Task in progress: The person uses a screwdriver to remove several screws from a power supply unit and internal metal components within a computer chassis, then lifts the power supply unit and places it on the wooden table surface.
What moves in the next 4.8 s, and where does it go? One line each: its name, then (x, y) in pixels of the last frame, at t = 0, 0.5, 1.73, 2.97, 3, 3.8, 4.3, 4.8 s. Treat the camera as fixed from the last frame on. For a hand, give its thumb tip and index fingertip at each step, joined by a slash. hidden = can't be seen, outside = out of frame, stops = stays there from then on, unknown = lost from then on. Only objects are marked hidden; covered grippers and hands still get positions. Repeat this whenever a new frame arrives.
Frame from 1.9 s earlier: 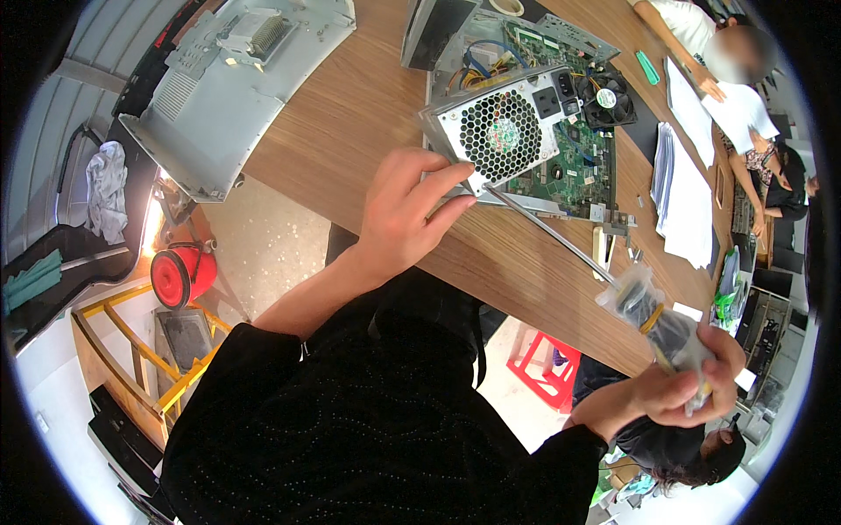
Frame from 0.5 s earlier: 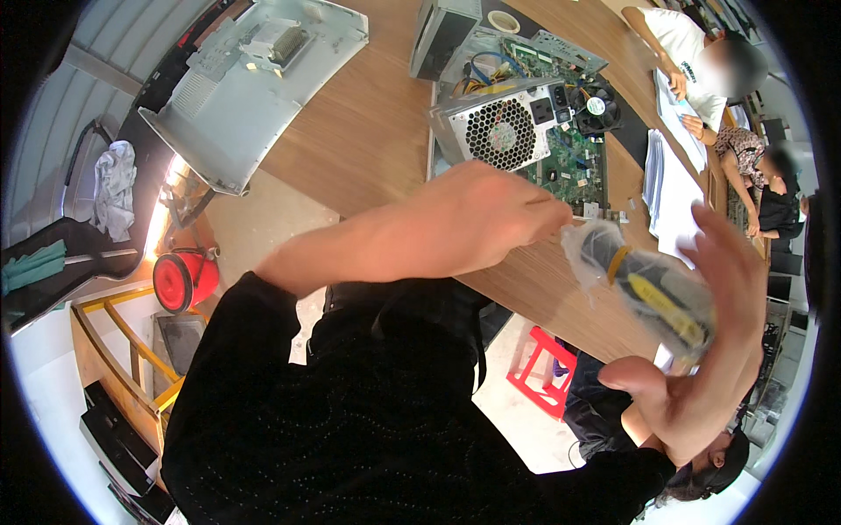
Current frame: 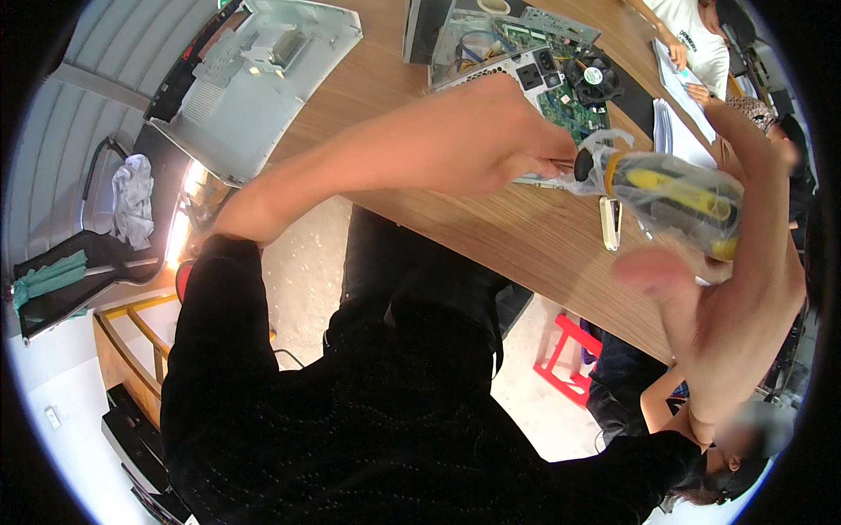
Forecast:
screwdriver with plastic-wrapped handle: (631, 177) (624, 181) (594, 252) (601, 254) (601, 259) (593, 241) (584, 251) (609, 255)
gray metal power supply unit: (506, 76) (506, 76) (495, 103) (497, 105) (498, 107) (495, 102) stops
left hand: (542, 184)/(553, 162) (522, 170)/(539, 154) (449, 156)/(455, 71) (467, 154)/(460, 75) (467, 155)/(461, 76) (476, 175)/(479, 149) (475, 162)/(481, 151) (469, 156)/(472, 150)
right hand: (643, 250)/(690, 168) (622, 256)/(682, 198) (628, 347)/(627, 296) (627, 352)/(649, 326) (628, 354)/(642, 332) (616, 354)/(670, 282) (606, 350)/(653, 297) (646, 339)/(657, 324)

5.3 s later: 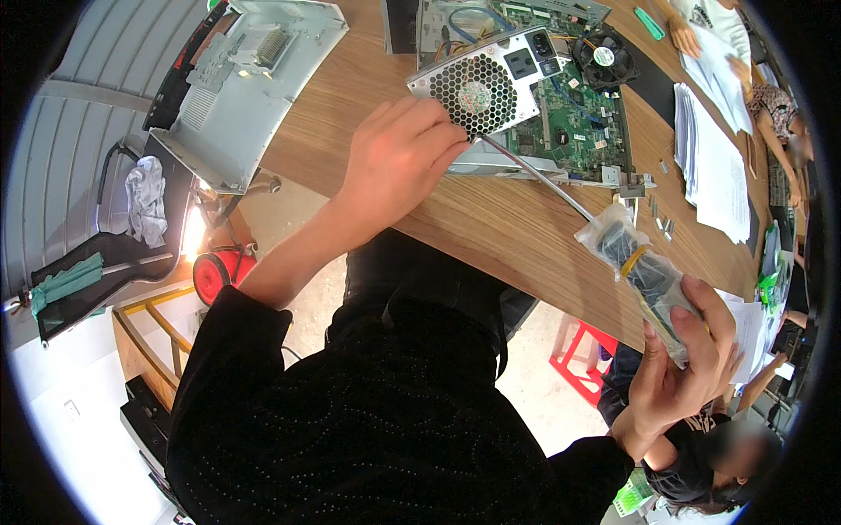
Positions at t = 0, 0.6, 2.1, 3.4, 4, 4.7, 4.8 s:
screwdriver with plastic-wrapped handle: (618, 245) (620, 248) (640, 236) (638, 203) (657, 198) stops
gray metal power supply unit: (481, 88) (479, 86) (502, 76) (495, 78) (476, 80) stops
left hand: (457, 148)/(456, 138) (475, 152)/(470, 143) (503, 143)/(508, 105) (496, 127)/(522, 61) (572, 160)/(604, 137) (569, 162)/(593, 148) (567, 161)/(596, 146)
right hand: (647, 326)/(673, 309) (656, 328)/(683, 311) (678, 302)/(696, 292) (661, 332)/(675, 293) (681, 309)/(727, 237) (673, 307)/(690, 269) (670, 307)/(682, 259)

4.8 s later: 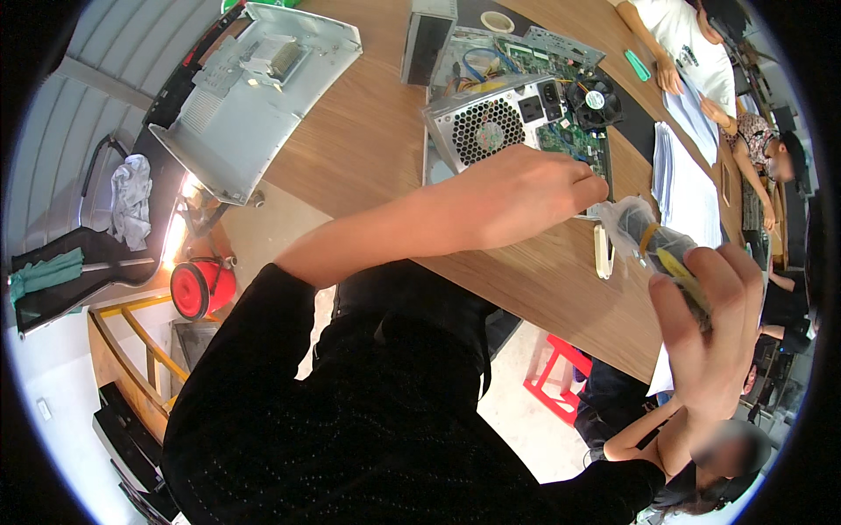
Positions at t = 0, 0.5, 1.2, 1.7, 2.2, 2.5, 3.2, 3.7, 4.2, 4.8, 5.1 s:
screwdriver with plastic-wrapped handle: (639, 230) (644, 220) (647, 219) (650, 225) (646, 221) (649, 222) (644, 231) (647, 232) (698, 252) (667, 200) (647, 189)
gray metal power supply unit: (489, 122) (489, 122) (489, 122) (489, 122) (489, 122) (489, 122) (511, 131) (501, 121) (485, 114) stops
left hand: (562, 197)/(589, 185) (575, 194)/(589, 180) (581, 189)/(590, 181) (584, 190)/(585, 177) (572, 197)/(579, 183) (589, 191)/(583, 176) (517, 138)/(528, 110) (518, 159)/(520, 155) (521, 163)/(519, 157) (308, 69)/(308, 70) (314, 70)/(314, 62)
right hand: (652, 317)/(662, 276) (693, 299)/(690, 259) (669, 288)/(692, 243) (672, 321)/(692, 285) (705, 296)/(707, 243) (707, 278)/(720, 230) (676, 304)/(682, 291) (684, 298)/(686, 299) (723, 315)/(731, 318) (697, 265)/(721, 245) (677, 246)/(699, 227)

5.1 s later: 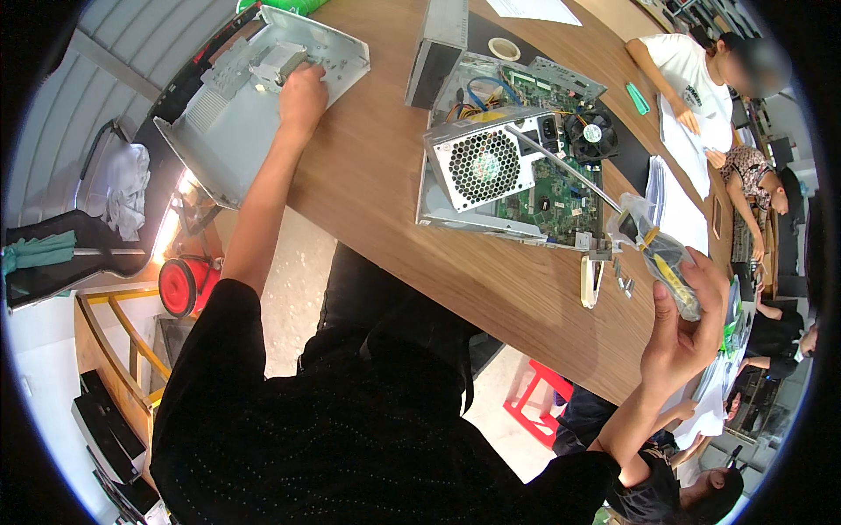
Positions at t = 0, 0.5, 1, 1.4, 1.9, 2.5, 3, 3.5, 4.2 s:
screwdriver with plastic-wrapped handle: (635, 226) (636, 223) (640, 176) (632, 130) (633, 124) (631, 109) (622, 83) (617, 77) (621, 136)
gray metal power supply unit: (489, 156) (489, 156) (489, 156) (489, 156) (489, 156) (489, 156) (490, 136) (501, 155) (498, 157)
left hand: (321, 81)/(321, 74) (439, 115)/(444, 96) (546, 128)/(577, 105) (605, 146)/(634, 117) (610, 152)/(640, 105) (623, 164)/(644, 91) (481, 160)/(466, 89) (489, 195)/(483, 129) (494, 204)/(489, 132)
right hand: (661, 282)/(683, 264) (666, 279)/(685, 260) (680, 211)/(718, 184) (655, 167)/(668, 126) (674, 138)/(694, 107) (667, 140)/(671, 90) (658, 55)/(684, 65) (676, 92)/(661, 31) (697, 209)/(706, 119)

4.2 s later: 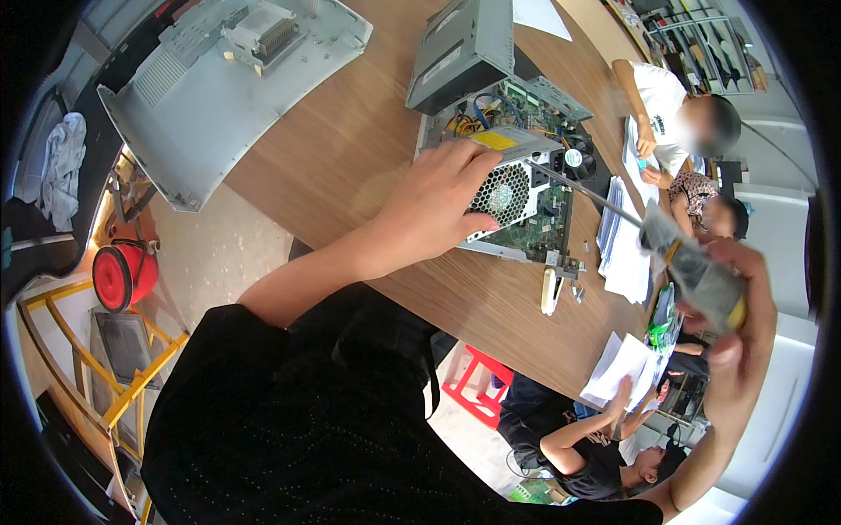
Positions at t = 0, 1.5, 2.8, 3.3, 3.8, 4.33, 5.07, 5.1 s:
screwdriver with plastic-wrapped handle: (658, 235) (653, 252) (653, 260) (645, 262) (663, 218) (663, 248) (665, 313) (660, 318)
gray metal power supply unit: (501, 182) (501, 184) (486, 174) stops
left hand: (489, 227)/(500, 157) (495, 213)/(494, 161) (592, 232)/(592, 221) (590, 220)/(601, 205) (583, 180)/(589, 173) (535, 159)/(545, 143) (444, 80)/(441, 69) (407, 64)/(405, 55)
right hand: (702, 319)/(720, 241) (700, 291)/(700, 256) (654, 330)/(690, 278) (666, 334)/(687, 314) (705, 270)/(730, 216) (697, 280)/(706, 250) (688, 375)/(712, 352) (686, 380)/(710, 357)

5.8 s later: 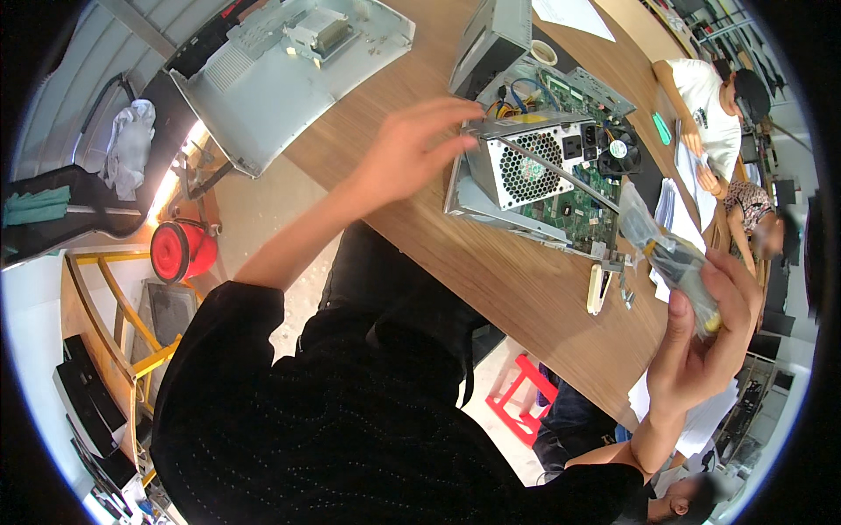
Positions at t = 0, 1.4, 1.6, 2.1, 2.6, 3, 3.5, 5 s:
screwdriver with plastic-wrapped handle: (640, 230) (653, 186) (645, 199) (653, 201) (658, 189) (666, 106) (654, 127) (654, 236)
left hand: (464, 140)/(473, 113) (621, 208)/(641, 161) (612, 226)/(628, 175) (619, 229)/(633, 160) (619, 227)/(624, 160) (622, 139)/(629, 105) (640, 162)/(639, 95) (602, 234)/(629, 166)
right hand: (678, 286)/(707, 264) (710, 229)/(719, 131) (682, 232)/(704, 178) (703, 245)/(720, 214) (685, 255)/(711, 196) (699, 106)/(704, 80) (719, 141)/(701, 83) (695, 318)/(667, 262)

